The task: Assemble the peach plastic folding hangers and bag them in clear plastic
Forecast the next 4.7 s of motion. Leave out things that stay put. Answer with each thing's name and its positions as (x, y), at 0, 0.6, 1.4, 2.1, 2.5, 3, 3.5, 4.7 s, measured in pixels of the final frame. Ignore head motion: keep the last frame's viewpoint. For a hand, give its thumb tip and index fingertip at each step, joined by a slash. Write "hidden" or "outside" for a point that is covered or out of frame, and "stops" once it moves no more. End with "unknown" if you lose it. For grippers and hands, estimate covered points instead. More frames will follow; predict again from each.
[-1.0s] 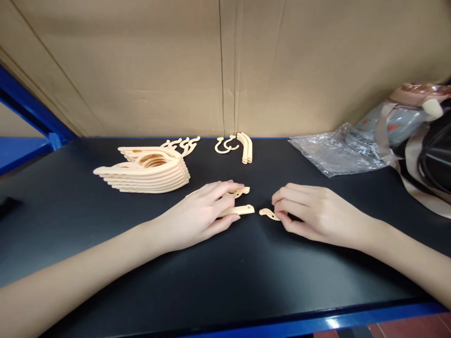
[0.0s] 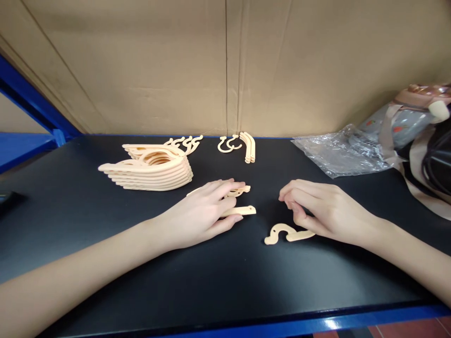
peach folding hanger: (233, 201) (233, 199) (239, 205) (243, 204) (244, 204) (243, 204) (242, 203) (245, 207)
peach notched hanger extension: (290, 235) (292, 227) (283, 198) (276, 208) (276, 215) (275, 206) (276, 212) (276, 222)
left hand: (239, 217)/(233, 213) (239, 216)/(235, 212) (245, 223)/(239, 220) stops
right hand: (291, 202)/(290, 213) (281, 231)/(276, 220) (280, 204)/(277, 208) (276, 214)/(270, 218) (274, 225)/(278, 224) (276, 210)/(278, 219) (276, 218)/(281, 224) (276, 232)/(282, 225)

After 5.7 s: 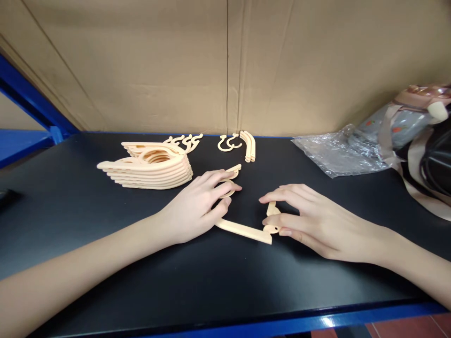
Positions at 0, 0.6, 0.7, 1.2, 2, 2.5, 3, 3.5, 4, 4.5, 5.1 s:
peach folding hanger: (229, 208) (226, 215) (227, 215) (236, 214) (249, 212) (260, 223) (254, 231) (252, 227) (256, 217) (256, 217) (181, 149)
peach notched hanger extension: (272, 216) (271, 229) (272, 229) (259, 231) (263, 214) (269, 213) (257, 212) (252, 209) hidden hidden hidden
left hand: (228, 197)/(240, 191) (220, 188)/(237, 183) (223, 189)/(238, 187) (221, 188)/(238, 183) (227, 196)/(246, 189) (236, 217)/(255, 203) (243, 252)/(260, 197) (246, 252)/(259, 196) (250, 240)/(255, 194) (249, 240)/(258, 196) (177, 169)/(191, 115)
right hand: (284, 231)/(270, 231) (279, 255)/(284, 239) (279, 265)/(280, 234) (286, 253)/(264, 244) (290, 210)/(266, 217) (281, 207)/(269, 205) (274, 240)/(260, 211) (272, 242)/(264, 207) (275, 212)/(273, 190) (276, 213)/(274, 191) (285, 187)/(273, 186)

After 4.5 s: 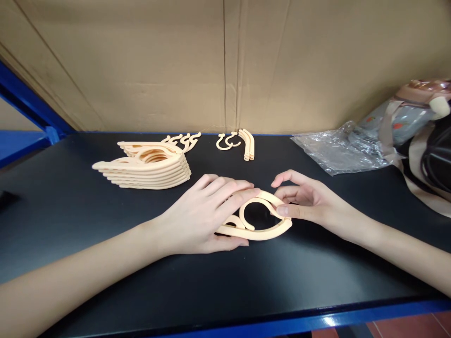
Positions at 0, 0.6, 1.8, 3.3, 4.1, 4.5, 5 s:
peach folding hanger: (255, 216) (175, 146) (139, 155) stops
left hand: (248, 240)/(257, 196) (172, 168)/(186, 113) (133, 167)/(142, 124) (144, 155)/(152, 129) (210, 236)/(232, 210) stops
right hand: (275, 212)/(273, 190) (284, 186)/(272, 184) (269, 206)/(264, 205) (268, 209)/(262, 208) (181, 145)/(163, 143) (169, 153)/(160, 151) (189, 152)/(176, 150)

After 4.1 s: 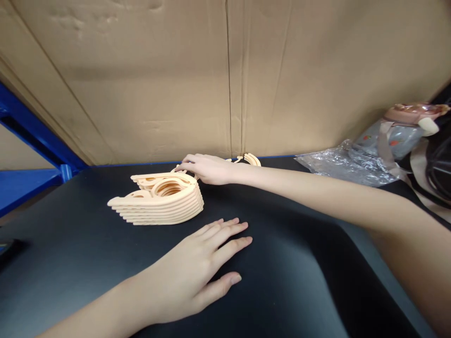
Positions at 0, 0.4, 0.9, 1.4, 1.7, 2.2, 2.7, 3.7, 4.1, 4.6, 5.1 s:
peach notched hanger extension: hidden hidden hidden (217, 179) (224, 197) (256, 239) (267, 276) (259, 256) stops
peach notched hanger extension: hidden hidden hidden (224, 174) (229, 191) (260, 226) (267, 267) (251, 246) stops
peach hanger hook: (229, 172) (229, 172) (229, 172) (229, 172) (229, 172) (229, 172) (229, 172) (229, 172) (228, 172) (226, 183) (241, 228)
left hand: (235, 276)/(255, 243) (235, 275)/(254, 243) (235, 276)/(254, 243) (237, 274)/(253, 243) (237, 273)/(254, 243) (234, 258)/(253, 245) (239, 267)/(252, 255) (238, 264)/(246, 262) (238, 267)/(247, 262) (233, 263)/(244, 258) (233, 261)/(245, 260)
right hand: (194, 174)/(177, 174) (182, 182)/(173, 181) (202, 180)/(189, 179) (222, 195)/(213, 188) (240, 216)/(222, 208) (288, 268)/(258, 258) (295, 287)/(260, 277) (273, 255)/(252, 248) (237, 175)/(238, 176) (231, 183)/(236, 187) (249, 187)/(256, 185)

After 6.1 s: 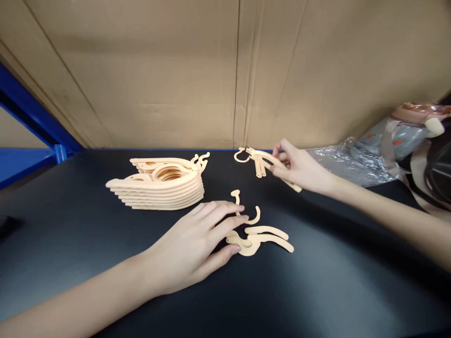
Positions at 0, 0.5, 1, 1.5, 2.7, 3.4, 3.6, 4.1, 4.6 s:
peach notched hanger extension: (259, 241) (264, 256) (264, 272) stops
peach notched hanger extension: (252, 231) (256, 243) (257, 247) stops
peach hanger hook: (244, 215) (253, 225) (251, 229) (252, 230) (281, 178) (291, 170) (289, 171) (286, 174) (282, 180)
peach curved hanger arm: (275, 166) (265, 196) (264, 196) (260, 199) (264, 201) (261, 202) (263, 206) (296, 206) (252, 226)
peach curved hanger arm: (276, 162) (266, 191) (265, 191) (262, 194) (263, 195) (256, 194) stops
left hand: (236, 244)/(250, 224) (259, 255)/(260, 239) (238, 235)/(240, 218) (227, 228)/(249, 225) (238, 210)/(236, 204) (243, 208)/(239, 207) (239, 210)/(240, 210) (255, 197)/(261, 197) (246, 204)/(252, 212)
right hand: (270, 170)/(275, 160) (263, 200)/(258, 184) (270, 199)/(266, 187) (266, 202)/(264, 193) (286, 188)/(289, 192) (294, 181)/(294, 187) (293, 183)/(293, 188) (291, 186)/(292, 191) (289, 192)/(284, 176)

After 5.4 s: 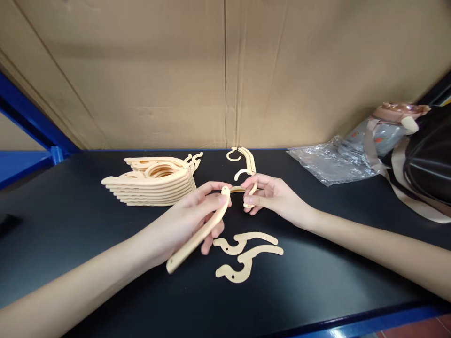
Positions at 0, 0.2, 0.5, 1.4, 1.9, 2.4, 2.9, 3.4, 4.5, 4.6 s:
peach hanger hook: (250, 181) (251, 183) (249, 187) (251, 188) (252, 186) (252, 188) (253, 187) (253, 187) (222, 174) (222, 174)
peach curved hanger arm: (204, 232) (215, 217) (212, 227) (221, 219) (221, 221) (219, 221) (216, 219) (214, 222) (200, 227) (200, 227)
peach curved hanger arm: (240, 189) (240, 189) (240, 189) (240, 189) (240, 189) (240, 189) (240, 189) (240, 189) (252, 194) (252, 198)
left hand: (227, 194)/(233, 192) (234, 210)/(236, 204) (233, 220)/(236, 216) (240, 227)/(239, 232) (240, 225)/(242, 221) (241, 225)/(242, 220) (239, 222)/(237, 221) (237, 220)/(233, 220) (226, 205)/(229, 199) (227, 199)/(227, 203)
right hand: (244, 200)/(242, 190) (245, 199)/(240, 188) (246, 194)/(240, 193) (249, 202)/(243, 190) (251, 200)/(244, 189) (249, 205)/(243, 195) (248, 204)/(248, 196) (247, 203)/(250, 198) (261, 195)/(243, 193) (256, 195)/(244, 194)

